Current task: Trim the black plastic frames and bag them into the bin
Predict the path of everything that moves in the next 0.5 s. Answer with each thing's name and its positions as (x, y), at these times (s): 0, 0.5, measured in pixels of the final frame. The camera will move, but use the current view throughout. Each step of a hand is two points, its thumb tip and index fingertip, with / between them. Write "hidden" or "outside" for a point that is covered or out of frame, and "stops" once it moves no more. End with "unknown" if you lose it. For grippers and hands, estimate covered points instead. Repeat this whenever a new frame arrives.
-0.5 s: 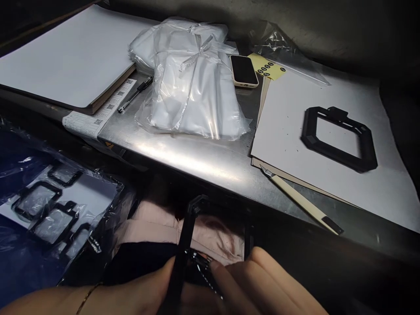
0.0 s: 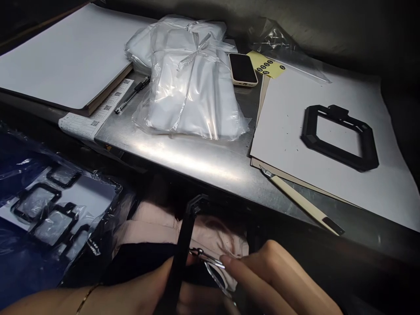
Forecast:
black plastic frame: (207, 258) (205, 236)
left hand: (196, 255)/(223, 267) (176, 296)/(190, 243)

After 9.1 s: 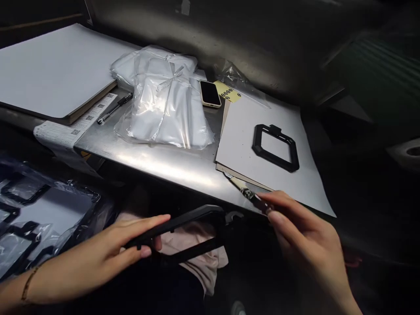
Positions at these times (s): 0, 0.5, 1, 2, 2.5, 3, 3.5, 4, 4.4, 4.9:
black plastic frame: (180, 233) (144, 271) (159, 259) (159, 280) (159, 283) (161, 282) (159, 282) (158, 285) (153, 282) (154, 279)
metal nail clipper: (257, 201) (257, 171) stops
cream craft knife: (244, 190) (240, 187) (194, 257) (217, 264) (221, 281) (223, 276) (217, 268) (224, 285) (244, 229) (255, 193)
left hand: (152, 244)/(166, 215) (157, 224)/(161, 222) (165, 242)/(171, 233) (157, 242)/(159, 247) (159, 245)/(167, 242) (154, 243)/(166, 235) (153, 243)/(164, 240) (154, 244)/(162, 229) (152, 242)/(159, 240) (153, 239)/(161, 239)
right hand: (265, 210)/(255, 198) (240, 188)/(240, 181) (181, 260)/(179, 243) (195, 248)/(183, 236) (197, 264)/(179, 245) (204, 256)/(185, 241) (197, 251)/(180, 239) (198, 263)/(178, 243) (223, 216)/(217, 204) (186, 228)/(182, 223)

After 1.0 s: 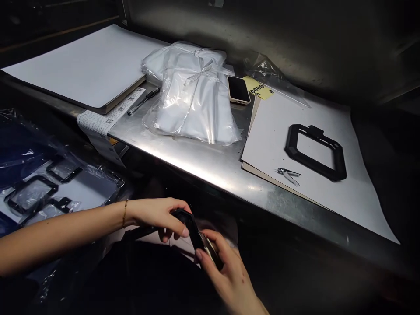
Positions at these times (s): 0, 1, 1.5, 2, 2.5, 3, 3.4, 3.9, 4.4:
black plastic frame: (177, 249) (176, 269) (176, 273) (177, 271) (176, 271) (174, 275) (170, 270) (171, 268) (169, 265)
cream craft knife: (213, 254) (241, 265) (244, 284) (247, 279) (239, 270) (244, 290) (272, 235) (284, 200) (284, 200)
left hand: (184, 234)/(189, 227) (176, 233)/(177, 238) (177, 235)/(184, 235) (173, 233)/(183, 228) (171, 233)/(181, 232) (172, 234)/(178, 222) (171, 232)/(176, 231) (172, 229)/(178, 231) (168, 227)/(176, 228)
right hand: (199, 255)/(198, 238) (216, 244)/(202, 231) (216, 261)/(197, 239) (225, 254)/(204, 237) (218, 248)/(199, 234) (217, 261)/(196, 238) (248, 217)/(241, 204) (207, 223)/(203, 218) (179, 230)/(174, 229)

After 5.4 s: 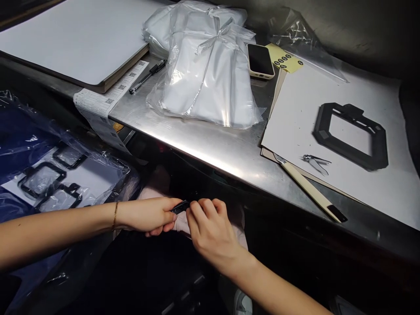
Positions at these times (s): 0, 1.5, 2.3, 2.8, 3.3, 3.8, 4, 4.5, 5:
black plastic frame: (178, 251) (132, 200) (185, 227) (189, 249) (160, 218) (167, 234) (175, 237) (159, 232) (168, 218)
clear plastic bag: hidden (196, 82) (237, 186) (234, 206) (204, 217) (202, 211) (196, 204) (187, 222) (168, 214)
left hand: (178, 215)/(186, 213) (126, 174)/(128, 186) (179, 214)/(166, 212) (187, 222)/(176, 222) (161, 192)/(152, 203) (170, 197)/(170, 178) (188, 200)/(189, 198) (164, 194)/(166, 201) (147, 208)/(143, 229)
right hand: (193, 213)/(188, 215) (216, 87)/(215, 89) (211, 214)/(205, 222) (194, 234)/(195, 232) (239, 220)/(233, 221) (220, 192)/(214, 197) (201, 205)/(193, 207) (165, 254)/(159, 234) (174, 230)/(176, 208)

